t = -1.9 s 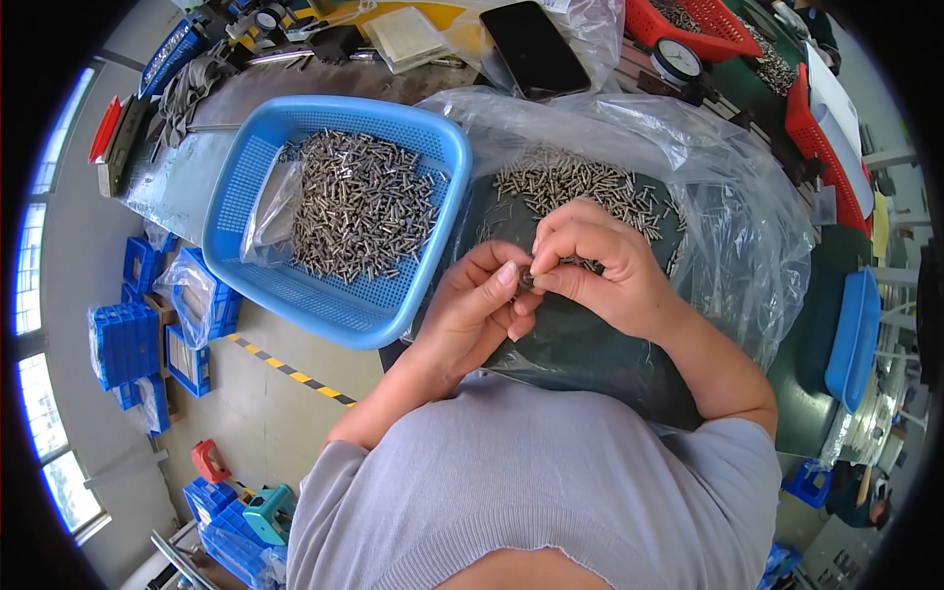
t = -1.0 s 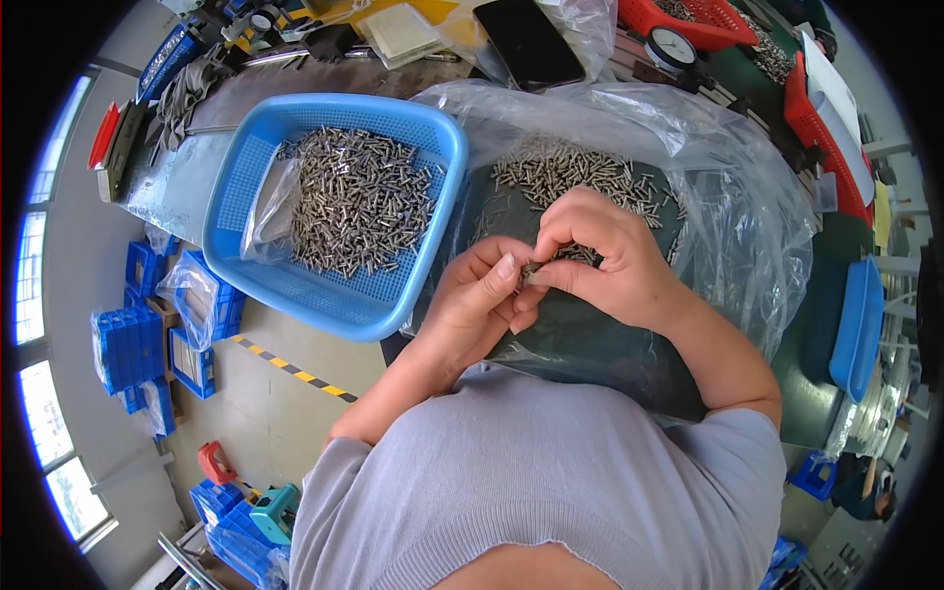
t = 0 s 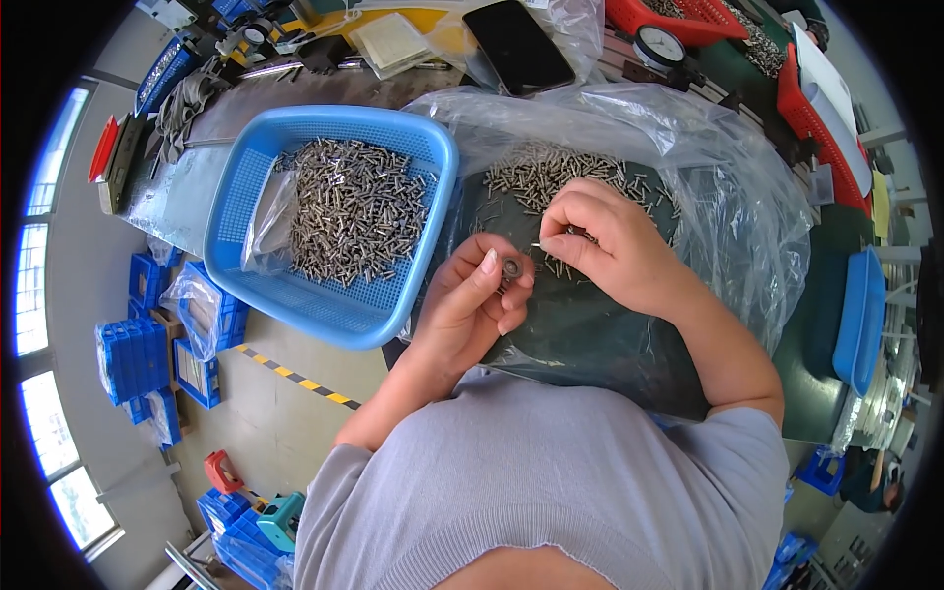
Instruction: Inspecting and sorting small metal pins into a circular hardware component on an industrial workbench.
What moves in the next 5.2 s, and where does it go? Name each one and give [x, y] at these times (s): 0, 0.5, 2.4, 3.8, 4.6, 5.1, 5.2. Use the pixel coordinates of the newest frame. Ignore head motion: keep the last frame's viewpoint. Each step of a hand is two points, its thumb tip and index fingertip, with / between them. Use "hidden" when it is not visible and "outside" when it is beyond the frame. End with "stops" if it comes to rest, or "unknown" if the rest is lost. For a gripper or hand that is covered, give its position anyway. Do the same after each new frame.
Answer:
small metal pin: [537, 245] [526, 274] hidden hidden hidden hidden hidden
left hand: [487, 253]/[508, 253] [503, 260]/[518, 264] [494, 257]/[517, 257] [489, 252]/[518, 247] [503, 256]/[521, 261] [501, 261]/[523, 271] [500, 259]/[525, 269]
right hand: [553, 244]/[561, 235] [539, 272]/[549, 268] [547, 264]/[546, 257] [557, 240]/[548, 223] [537, 261]/[549, 261] [525, 279]/[535, 256] [527, 281]/[537, 256]

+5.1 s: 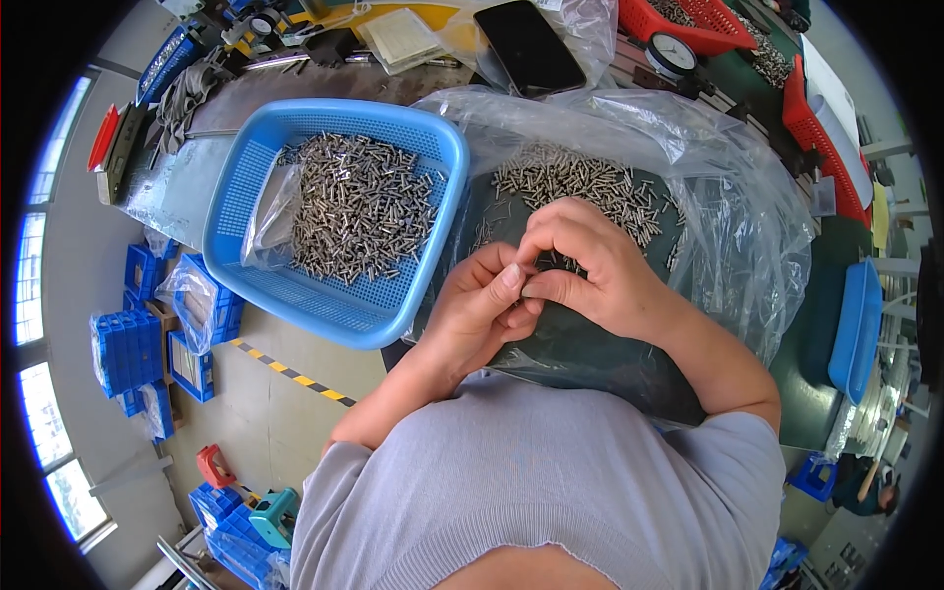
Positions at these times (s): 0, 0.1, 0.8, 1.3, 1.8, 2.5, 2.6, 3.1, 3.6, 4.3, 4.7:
small round metal ring gauge: [527, 280] [526, 278] [519, 262] [525, 273] [528, 280] [529, 277] [528, 276] [523, 271] [518, 262] [531, 278] [533, 281]
small metal pin: hidden hidden hidden [549, 252] [534, 277] hidden hidden hidden hidden hidden hidden
left hand: [508, 264]/[529, 275] [508, 262]/[532, 272] [498, 253]/[520, 250] [505, 257]/[526, 256] [513, 260]/[530, 264] [515, 262]/[531, 267] [516, 269]/[532, 275] [505, 259]/[525, 262] [496, 256]/[518, 253] [515, 265]/[531, 267] [522, 270]/[536, 269]
right hand: [532, 282]/[543, 260] [534, 285]/[545, 261] [567, 255]/[563, 242] [557, 254]/[570, 243] [542, 277]/[561, 268] [533, 285]/[550, 259] [531, 298]/[544, 266] [562, 291]/[567, 262] [572, 237]/[578, 225] [552, 275]/[557, 262] [543, 291]/[551, 273]

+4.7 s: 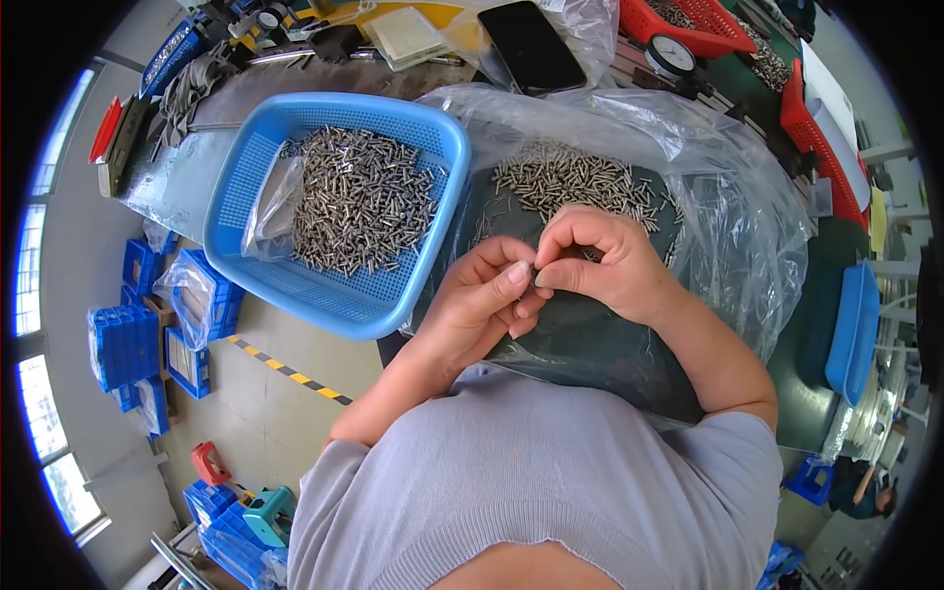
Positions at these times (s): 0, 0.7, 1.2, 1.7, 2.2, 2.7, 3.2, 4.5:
small round metal ring gauge: [533, 274] [532, 270] [523, 264] [517, 254] [529, 271] [528, 271] stops
left hand: [521, 263]/[535, 262] [515, 257]/[540, 262] [504, 248]/[530, 249] [496, 243]/[527, 238] [510, 256]/[530, 254] [510, 254]/[529, 256] [514, 258]/[532, 260] [509, 252]/[526, 251]
right hand: [542, 284]/[551, 266] [543, 284]/[556, 258] [550, 273]/[557, 258] [562, 259]/[564, 246] [550, 262]/[553, 256] [549, 269]/[555, 262] [545, 272]/[551, 260] [559, 251]/[564, 245]

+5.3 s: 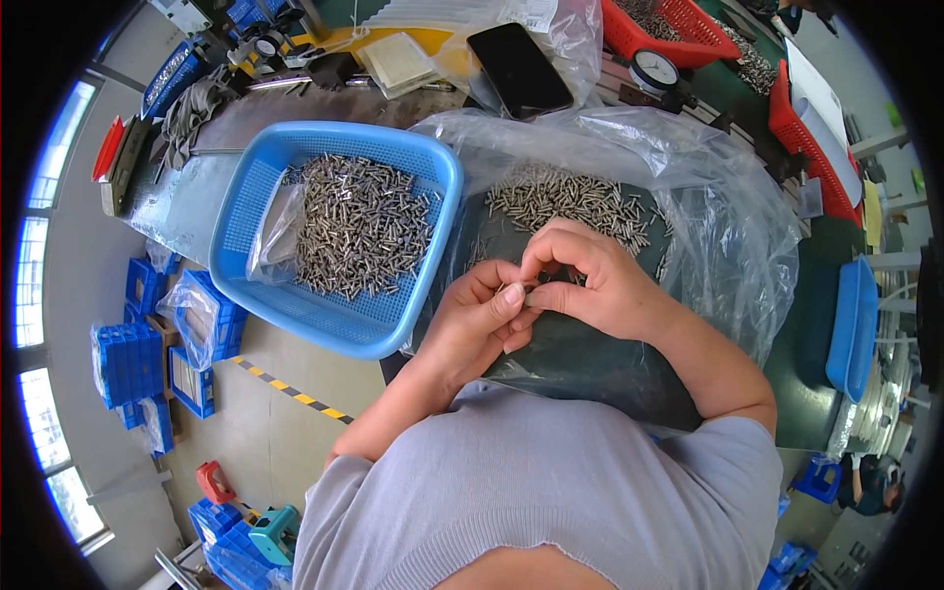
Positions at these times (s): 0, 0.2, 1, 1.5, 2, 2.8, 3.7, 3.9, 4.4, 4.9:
left hand: [515, 284]/[529, 283] [510, 279]/[530, 281] [499, 270]/[522, 269] [501, 269]/[521, 269] [503, 272]/[524, 274] [498, 270]/[519, 270] [504, 273]/[520, 277] [505, 276]/[523, 279] [499, 271]/[521, 274] [503, 278]/[518, 273]
right hand: [537, 295]/[542, 276] [538, 291]/[547, 271] [545, 263]/[554, 251] [544, 271]/[541, 272] [531, 289]/[534, 274] [548, 251]/[546, 239] [531, 286]/[536, 278] [528, 293]/[533, 274] [544, 248]/[527, 220] [557, 258]/[558, 251]

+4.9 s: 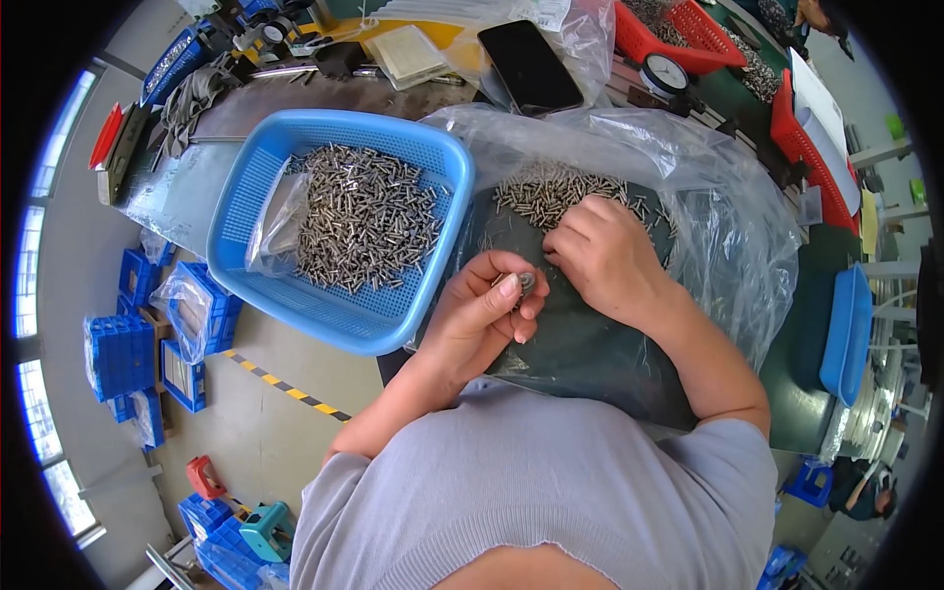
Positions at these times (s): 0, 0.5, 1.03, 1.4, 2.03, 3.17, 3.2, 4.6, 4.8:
small metal pin: hidden hidden hidden hidden hidden hidden hidden [547, 250] [539, 276]
right hand: [561, 257]/[563, 250] [566, 257]/[567, 252] [544, 279]/[545, 271] [539, 286]/[534, 274] [542, 290]/[547, 271] [538, 289]/[536, 275] [536, 290]/[536, 274] [559, 256]/[565, 246] [547, 269]/[552, 262]

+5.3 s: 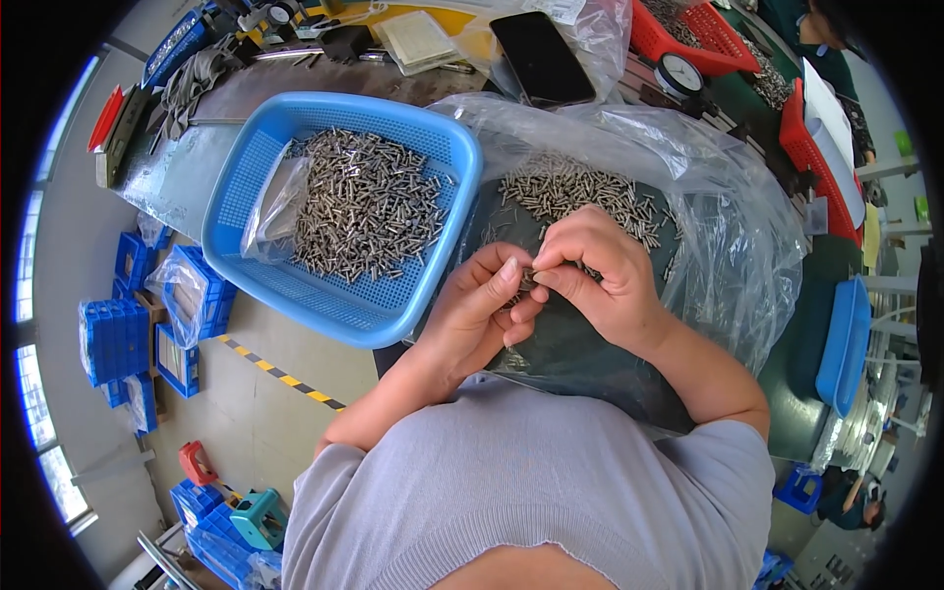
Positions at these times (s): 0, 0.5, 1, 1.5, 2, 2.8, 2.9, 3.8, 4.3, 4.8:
right hand: [542, 272]/[553, 261] [541, 274]/[552, 264] [541, 283]/[533, 257] [563, 241]/[559, 226] [559, 250]/[566, 237] [537, 280]/[548, 265] [535, 286]/[546, 267] [558, 238]/[566, 224] [549, 252]/[552, 240] [552, 264]/[550, 259]

